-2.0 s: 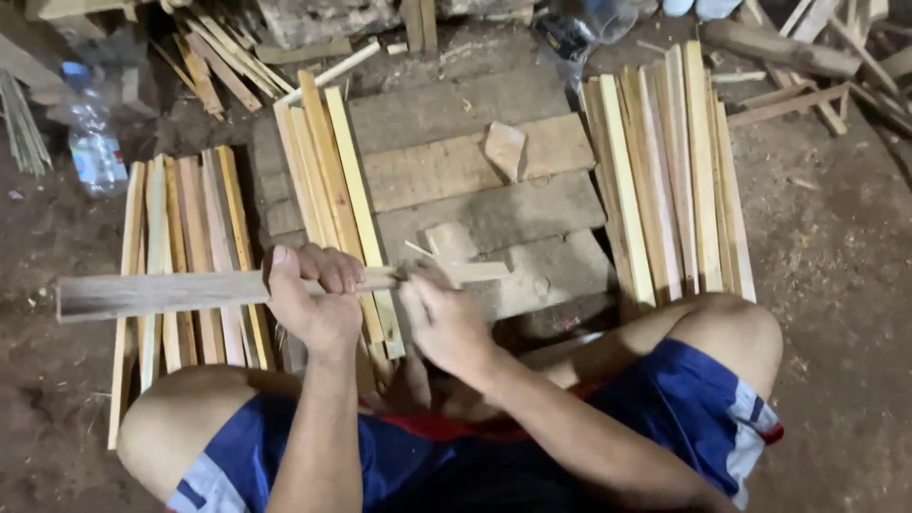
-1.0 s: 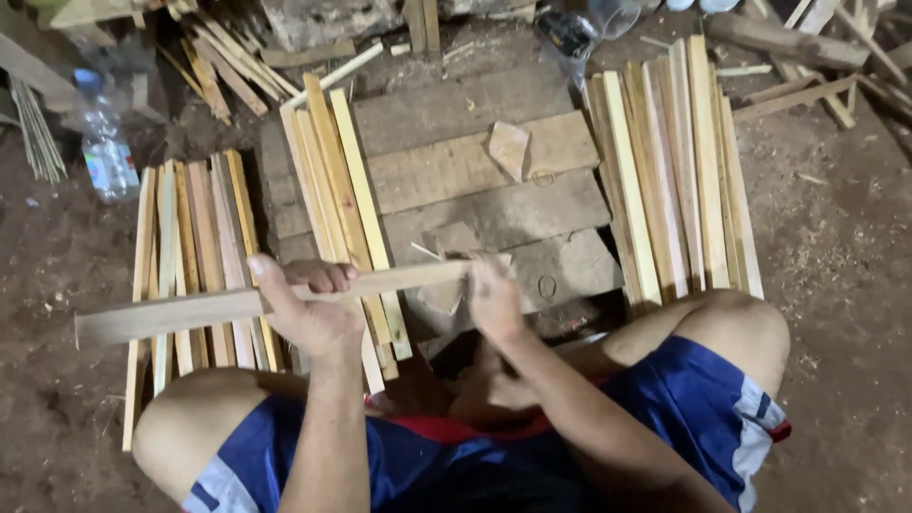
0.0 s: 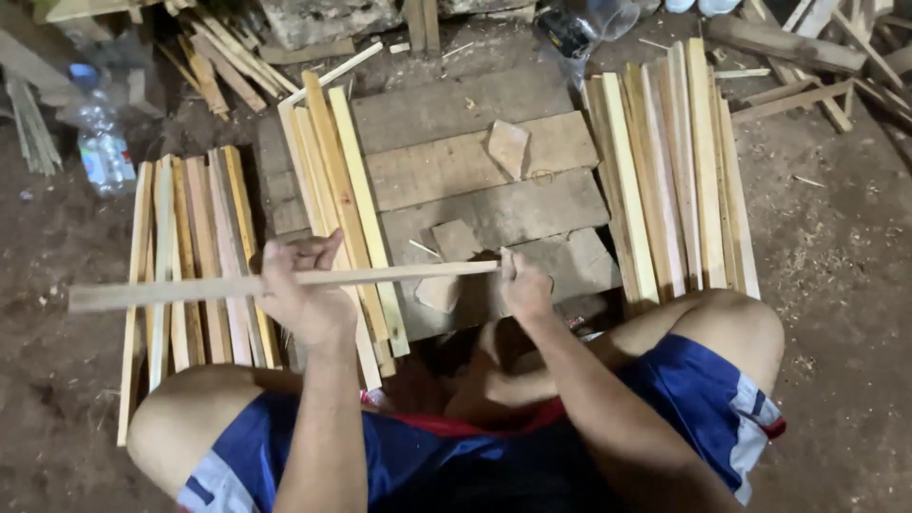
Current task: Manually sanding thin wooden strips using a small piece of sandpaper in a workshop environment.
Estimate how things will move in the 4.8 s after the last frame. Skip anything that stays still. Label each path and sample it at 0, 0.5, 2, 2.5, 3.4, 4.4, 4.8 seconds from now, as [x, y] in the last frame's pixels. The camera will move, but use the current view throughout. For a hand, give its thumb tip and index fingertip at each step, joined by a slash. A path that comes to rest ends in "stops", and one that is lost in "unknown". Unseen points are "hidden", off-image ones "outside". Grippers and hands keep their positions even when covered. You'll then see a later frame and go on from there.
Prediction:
pale tan wooden strip with holes: [314, 281] [326, 284] [317, 275] [308, 273] [310, 266] [406, 299] [385, 254]
small piece of sandpaper: [506, 262] [420, 270] [463, 263] [506, 256] [456, 246] [485, 224] [477, 231]
left hand: [271, 238]/[291, 251] [268, 253]/[306, 273] [273, 246]/[312, 266] [258, 233]/[305, 258] [286, 229]/[324, 271] [407, 269]/[427, 287] [392, 275]/[388, 242]
right hand: [506, 255]/[507, 258] [425, 286]/[415, 261] [457, 257]/[460, 266] [502, 250]/[505, 247] [457, 250]/[447, 234] [484, 235]/[479, 213] [481, 239]/[474, 221]

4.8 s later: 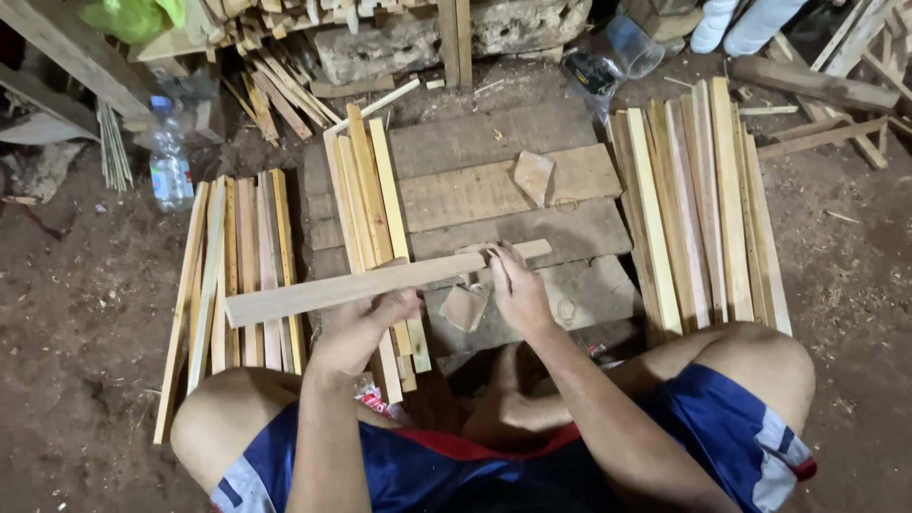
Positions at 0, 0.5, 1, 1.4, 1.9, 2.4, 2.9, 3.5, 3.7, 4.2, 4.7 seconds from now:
pale tan wooden strip with holes: [403, 276] [371, 282] [374, 285] [375, 287] [375, 282] [376, 290] [374, 295] [380, 295] stops
small piece of sandpaper: [490, 255] [403, 268] [445, 264] [461, 269] [514, 261] [498, 256] [525, 258] [446, 276] [354, 292] [532, 258] [525, 264]
left hand: [410, 295]/[406, 265] [265, 265]/[316, 282] [276, 265]/[316, 283] [279, 264]/[320, 284] [281, 258]/[315, 274] [210, 288]/[256, 316] [229, 287]/[265, 317] [244, 285]/[276, 311] [239, 286]/[272, 312] [216, 279]/[245, 293] [203, 301]/[253, 298]
right hand: [494, 262]/[488, 246] [403, 280]/[397, 266] [445, 277]/[442, 260] [461, 278]/[459, 265] [509, 253]/[521, 248] [490, 248]/[490, 242] [524, 251]/[526, 260] [460, 296]/[447, 290] [360, 305]/[350, 287] [527, 249]/[530, 253] [528, 263]/[532, 265]

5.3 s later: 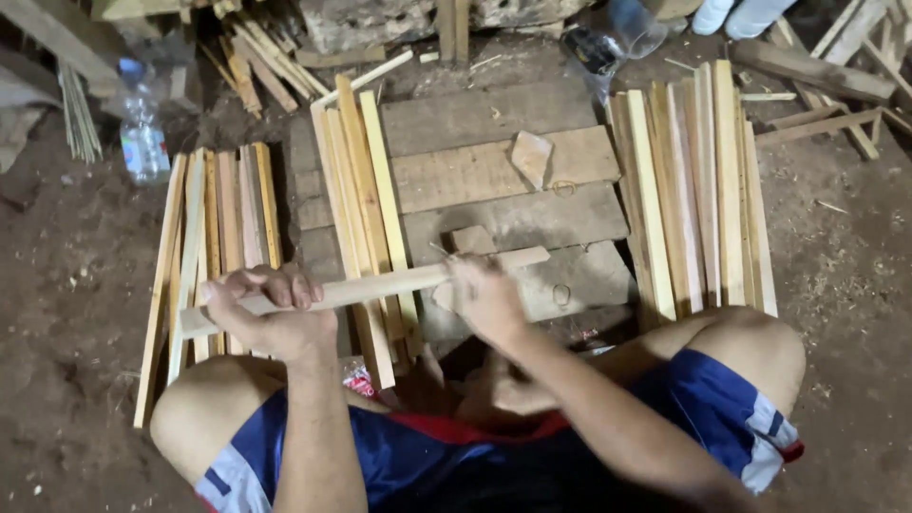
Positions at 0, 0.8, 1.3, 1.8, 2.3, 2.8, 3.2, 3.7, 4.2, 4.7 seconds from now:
small piece of sandpaper: [457, 266] [510, 259] [532, 259] [514, 266] [524, 258] [499, 271] [493, 270] [527, 264] [501, 269] [518, 265]
left hand: [197, 292]/[253, 288] [204, 282]/[253, 283] [208, 286]/[254, 291] [265, 269]/[304, 282] [413, 248]/[423, 253] [412, 254]/[425, 258] [409, 250]/[420, 255] [294, 250]/[314, 269] [301, 254]/[336, 285] [296, 253]/[331, 282]
right hand: [453, 275]/[447, 267] [511, 254]/[519, 271] [540, 264]/[540, 274] [513, 255]/[519, 278] [526, 259]/[532, 270] [502, 273]/[504, 283] [492, 268]/[496, 257] [528, 252]/[525, 270] [499, 268]/[500, 264] [511, 256]/[523, 278]

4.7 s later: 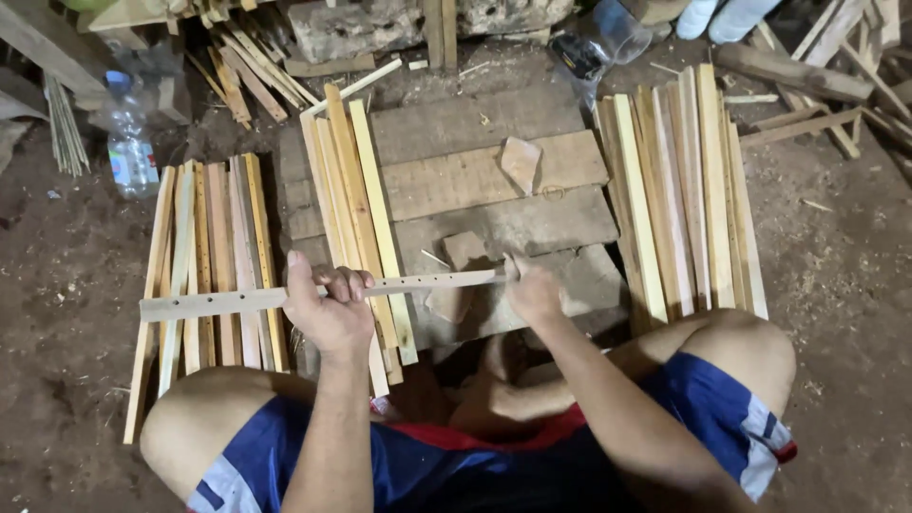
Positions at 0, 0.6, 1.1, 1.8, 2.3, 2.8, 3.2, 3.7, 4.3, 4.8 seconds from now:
pale tan wooden strip with holes: [353, 289] [356, 282] [353, 293] [343, 252] [519, 163] [656, 205] stops
small piece of sandpaper: [510, 266] [456, 273] [409, 288] [511, 266] [600, 251] [675, 238] [676, 217] [523, 270] [498, 270] [497, 266]
left hand: [286, 258]/[321, 287] [307, 246]/[337, 255] [282, 259]/[326, 261] [383, 258]/[362, 249] [557, 255]/[548, 235] [668, 282]/[646, 267] [578, 267]/[566, 270] [378, 241]/[408, 246] [380, 289]/[351, 280] [378, 280]/[365, 284]
right hand: [503, 258]/[516, 279] [454, 280]/[450, 263] [410, 304]/[399, 288] [488, 263]/[505, 249] [558, 260]/[560, 260] [659, 244]/[671, 249] [655, 223]/[680, 204] [518, 260]/[527, 272] [491, 276]/[507, 269] [492, 259]/[500, 259]

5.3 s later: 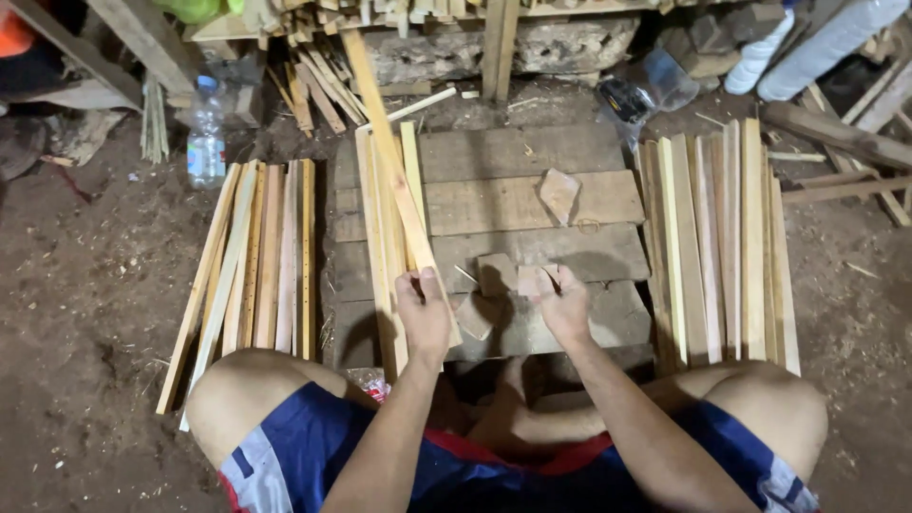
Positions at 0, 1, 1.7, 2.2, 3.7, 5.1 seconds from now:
golden yellow wooden strip: [403, 200] [376, 252] [396, 287] [391, 286] [388, 292] [383, 303]
small piece of sandpaper: [534, 281] [531, 283] [473, 280] [521, 292] [500, 293] [525, 299]
left hand: [427, 269]/[427, 276] [454, 268]/[446, 249] [404, 256]/[411, 266] [387, 252]/[389, 260] [358, 245]/[385, 270] [342, 267]/[379, 287]
right hand: [532, 272]/[536, 276] [528, 291]/[525, 274] [470, 305]/[462, 272] [512, 283]/[512, 286] [494, 302]/[491, 291] [521, 294]/[522, 296]

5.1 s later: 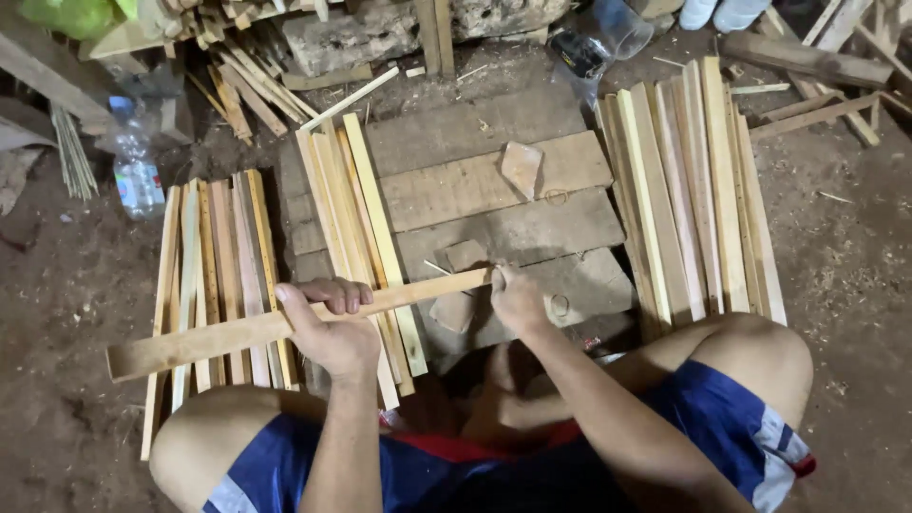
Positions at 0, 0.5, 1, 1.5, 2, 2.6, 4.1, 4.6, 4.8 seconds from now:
golden yellow wooden strip: [342, 306] [339, 314] [341, 306] [343, 308] [340, 306] [346, 290] [349, 283] stops
small piece of sandpaper: [497, 275] [504, 275] [509, 272] [503, 270] [443, 280] [511, 259] [492, 261] [443, 266] [495, 263]
left hand: [277, 284]/[324, 299] [343, 272]/[378, 292] [336, 270]/[365, 284] [322, 277]/[344, 289] [321, 273]/[346, 287] [346, 267]/[345, 275] [393, 262]/[385, 261] [401, 261]/[396, 262] [388, 264]/[383, 263]
right hand: [493, 271]/[494, 272] [506, 269]/[507, 272] [509, 268]/[510, 272] [501, 268]/[504, 266] [441, 304]/[437, 270] [506, 262]/[512, 246] [491, 273]/[490, 255] [445, 290]/[437, 267] [494, 263]/[494, 257]

